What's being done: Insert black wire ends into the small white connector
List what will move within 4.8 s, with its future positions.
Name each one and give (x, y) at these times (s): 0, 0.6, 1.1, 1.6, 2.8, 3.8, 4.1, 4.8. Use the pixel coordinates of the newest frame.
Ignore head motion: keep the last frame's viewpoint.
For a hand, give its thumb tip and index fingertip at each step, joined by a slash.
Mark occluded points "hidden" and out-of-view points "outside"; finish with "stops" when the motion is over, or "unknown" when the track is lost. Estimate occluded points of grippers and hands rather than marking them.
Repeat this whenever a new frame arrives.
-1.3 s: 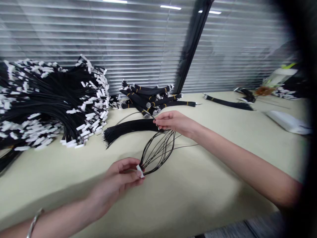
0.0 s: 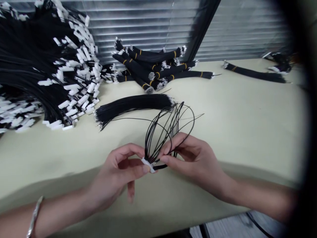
single thin black wire: (193, 122) (189, 122) (189, 122) (188, 122) (190, 122) (184, 124) (185, 124) (183, 122)
right hand: (161, 160)/(166, 154) (160, 161)/(167, 158) (161, 165)/(167, 156) (160, 164)/(168, 158) (160, 162)/(166, 156) (157, 163)/(157, 166) (157, 164)/(156, 165) (154, 163)/(155, 166)

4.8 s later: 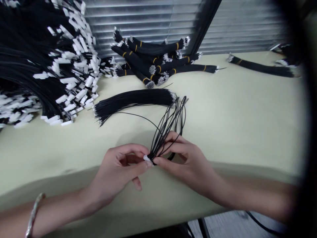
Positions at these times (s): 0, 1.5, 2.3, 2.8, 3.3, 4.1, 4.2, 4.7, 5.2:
single thin black wire: (185, 118) (187, 119) (187, 119) (189, 119) (189, 119) (187, 121) (188, 121) (191, 121) (184, 122)
right hand: (155, 159)/(156, 163) (158, 157)/(164, 154) (156, 156)/(163, 156) (156, 155)/(165, 157) (156, 155)/(167, 157) (151, 159)/(162, 163) (150, 161)/(162, 163) (157, 157)/(159, 159) (155, 159)/(159, 163)

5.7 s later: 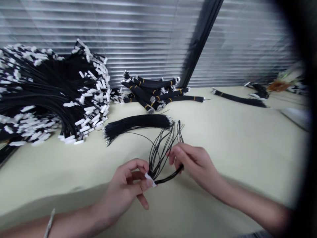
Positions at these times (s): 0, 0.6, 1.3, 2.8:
white connector with looped black wires: (162, 156) (168, 165) (166, 159) (160, 153)
single thin black wire: hidden (145, 118) (193, 90) (201, 156)
left hand: (155, 181)/(148, 175) (157, 190)/(154, 181) (156, 183)/(149, 175) (152, 178)/(145, 173)
right hand: (173, 150)/(171, 163) (166, 122)/(166, 124) (197, 87)/(192, 87) (161, 174)/(164, 175)

